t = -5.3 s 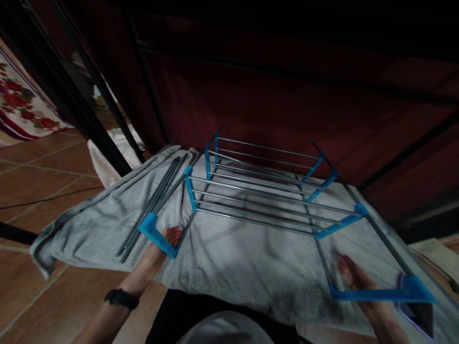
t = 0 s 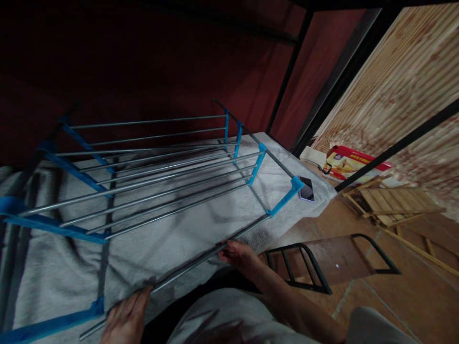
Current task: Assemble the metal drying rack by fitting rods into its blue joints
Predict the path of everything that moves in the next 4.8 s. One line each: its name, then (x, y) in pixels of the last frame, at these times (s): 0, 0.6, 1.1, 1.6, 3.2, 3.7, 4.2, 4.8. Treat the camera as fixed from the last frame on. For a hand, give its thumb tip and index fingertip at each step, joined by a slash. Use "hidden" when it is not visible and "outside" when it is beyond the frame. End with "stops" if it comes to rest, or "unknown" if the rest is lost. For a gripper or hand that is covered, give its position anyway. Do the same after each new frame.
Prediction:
metal rod: (192, 265) (202, 258) (205, 261) (196, 272) (208, 255) (207, 257) (203, 257) (203, 263)
metal drying rack with blue joints: (172, 186) (172, 186) (172, 186) (172, 186) (182, 179) (181, 182) (181, 191) (181, 191)
left hand: (137, 310)/(150, 290) (151, 299)/(162, 275) (172, 287)/(180, 270) unknown
right hand: (226, 243)/(224, 247) (190, 267)/(188, 272) (120, 313)/(111, 323) (151, 294)/(137, 302) (275, 210)/(267, 207) (274, 211)/(268, 207) (285, 216)/(283, 210) (171, 289)/(154, 293)

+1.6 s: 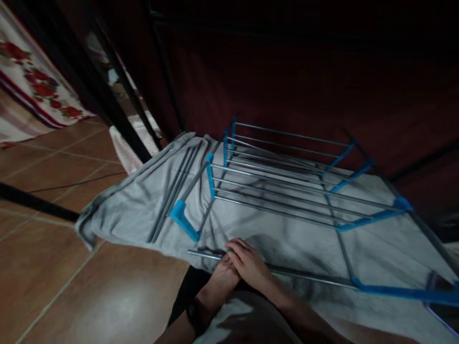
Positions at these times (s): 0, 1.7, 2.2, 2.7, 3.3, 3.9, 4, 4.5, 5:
metal drying rack with blue joints: (276, 191) (283, 184) (280, 186) (276, 192) stops
right hand: (231, 253)/(222, 250) (373, 284)/(358, 269) (369, 283)/(357, 270) (389, 306)/(386, 295) (239, 262)/(228, 253) (217, 252)/(203, 242) (215, 251)/(202, 241) (201, 249)/(199, 244) (202, 247)/(198, 246)

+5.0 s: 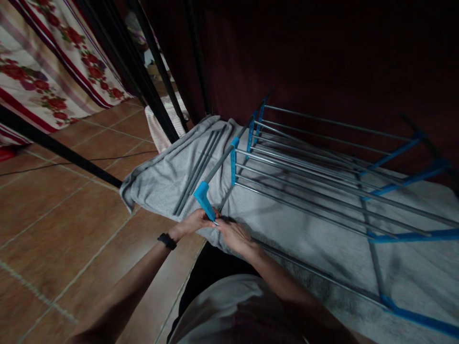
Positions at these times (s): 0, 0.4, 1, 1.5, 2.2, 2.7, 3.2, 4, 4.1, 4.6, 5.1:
right hand: (218, 228)/(214, 226) (220, 227)/(215, 225) (221, 226)/(217, 224) (221, 227)/(218, 225) (222, 227)/(221, 225) (222, 228)/(221, 225) (222, 228)/(220, 226) (233, 233)/(235, 232) (233, 234)/(235, 234) (229, 232)/(233, 231) (237, 233)/(242, 228)

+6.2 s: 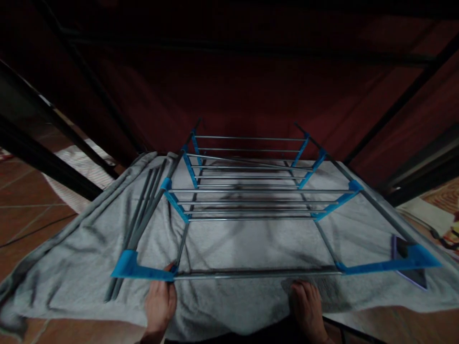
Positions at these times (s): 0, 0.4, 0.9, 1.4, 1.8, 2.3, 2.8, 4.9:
metal rod: (133, 225) (133, 225) (133, 225) (133, 225) (133, 225) (133, 225) (133, 225) (43, 228)
left hand: (169, 282)/(173, 264) (171, 282)/(177, 266) (170, 282)/(177, 270) (170, 281)/(176, 271) (170, 281)/(174, 272) (170, 280)/(175, 271) (171, 280)/(175, 272) (84, 329)/(103, 327)
right hand: (296, 295)/(290, 290) (296, 292)/(293, 289) (298, 288)/(293, 286) (298, 289)/(292, 287) (298, 290)/(292, 287) (297, 289)/(292, 286) (297, 291)/(293, 287) (270, 295)/(265, 297)

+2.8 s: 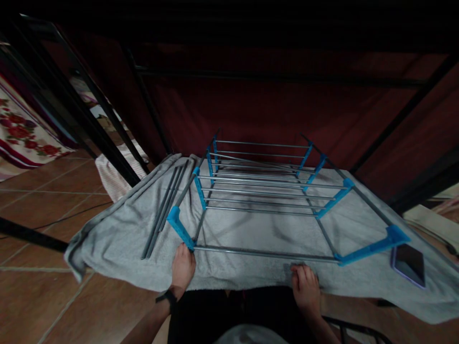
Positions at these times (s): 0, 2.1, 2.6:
metal rod: (161, 209) (129, 187) (252, 262)
left hand: (189, 253)/(192, 247) (137, 263)/(145, 269) unknown
right hand: (295, 274)/(292, 272) (271, 271)/(266, 273) (263, 255)/(260, 248)

